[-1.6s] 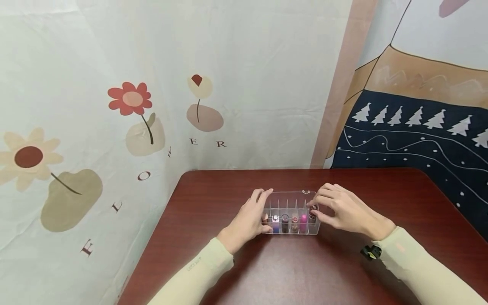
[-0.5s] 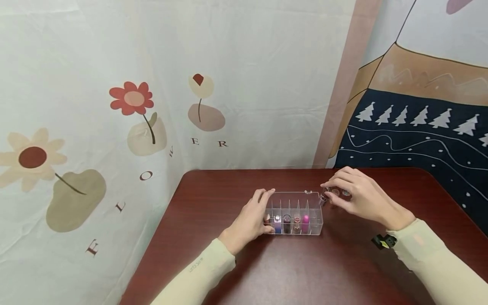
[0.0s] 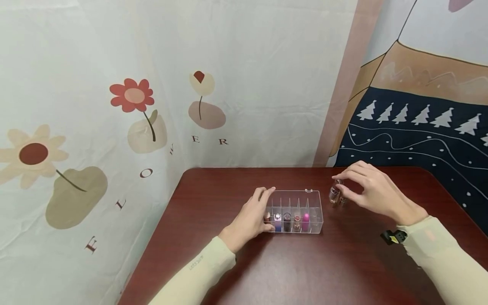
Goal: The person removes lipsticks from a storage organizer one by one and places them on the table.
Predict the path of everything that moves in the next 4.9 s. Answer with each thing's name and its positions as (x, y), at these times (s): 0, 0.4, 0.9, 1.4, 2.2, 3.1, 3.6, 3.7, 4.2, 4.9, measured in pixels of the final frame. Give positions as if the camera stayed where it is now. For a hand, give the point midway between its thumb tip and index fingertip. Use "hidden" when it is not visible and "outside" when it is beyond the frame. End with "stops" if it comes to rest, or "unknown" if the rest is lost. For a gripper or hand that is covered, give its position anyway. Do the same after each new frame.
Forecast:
dark metallic lipstick with clear cap: (335, 191) (341, 187) (351, 183) (359, 183) (357, 193) (356, 198) stops
right hand: (332, 186) (341, 181) (352, 177) (358, 179) (355, 187) (352, 193) (351, 195) (351, 195) (349, 193) (340, 195)

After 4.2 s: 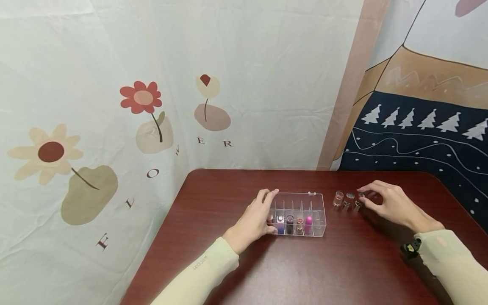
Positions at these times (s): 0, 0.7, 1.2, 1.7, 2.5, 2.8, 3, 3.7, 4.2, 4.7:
bright pink lipstick: (309, 225) (309, 225) (309, 225) (309, 225) (309, 225) (309, 225) (308, 223) (311, 217) (314, 210) (320, 203)
right hand: (353, 196) (344, 198) (318, 209) (307, 217) (303, 219) (303, 219) (303, 218) (307, 213) (311, 206) (318, 199)

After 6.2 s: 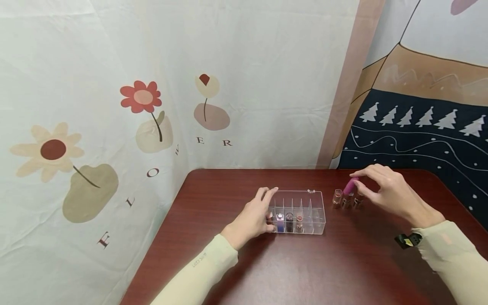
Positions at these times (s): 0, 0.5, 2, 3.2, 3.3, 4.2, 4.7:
bright pink lipstick: (350, 186) (359, 184) (375, 188) (370, 199) stops
right hand: (348, 182) (356, 178) (375, 181) (367, 195) (367, 195) (366, 192) (358, 191)

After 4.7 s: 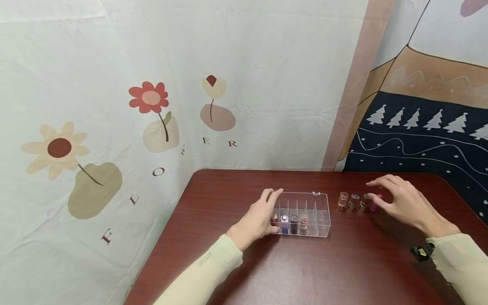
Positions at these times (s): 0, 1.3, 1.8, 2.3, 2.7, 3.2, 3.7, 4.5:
right hand: (364, 193) (340, 195) (329, 199) (316, 206) (307, 213) (300, 217) stops

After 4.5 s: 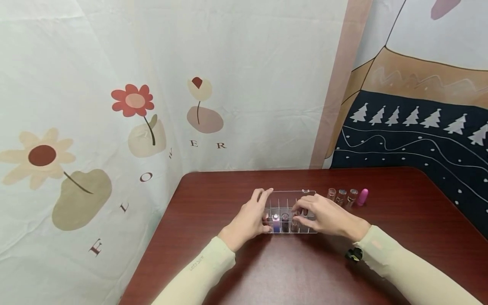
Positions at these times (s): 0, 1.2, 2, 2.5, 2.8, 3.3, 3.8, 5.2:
rose-gold lipstick with clear cap: (295, 222) (302, 211) (313, 203) (318, 201) (322, 200) (327, 200) (332, 202) (335, 209)
right hand: (288, 217) (297, 206) (307, 198) (315, 196) (317, 196) (322, 195) (328, 196) (331, 204)

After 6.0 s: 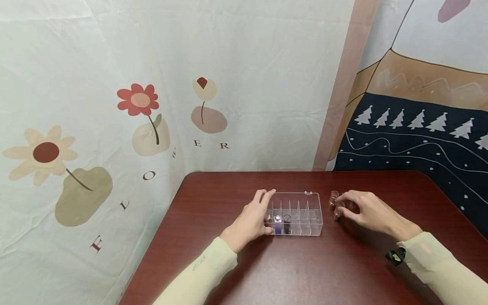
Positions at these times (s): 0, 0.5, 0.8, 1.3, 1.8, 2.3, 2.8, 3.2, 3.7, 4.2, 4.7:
black lipstick: (287, 225) (287, 225) (287, 225) (287, 225) (287, 225) (287, 225) (287, 225) (288, 224) (288, 221) (291, 216) (300, 208)
right hand: (332, 208) (332, 208) (334, 205) (316, 201) (291, 212) (281, 219) (280, 221) (281, 220) (283, 217) (285, 213) (294, 204)

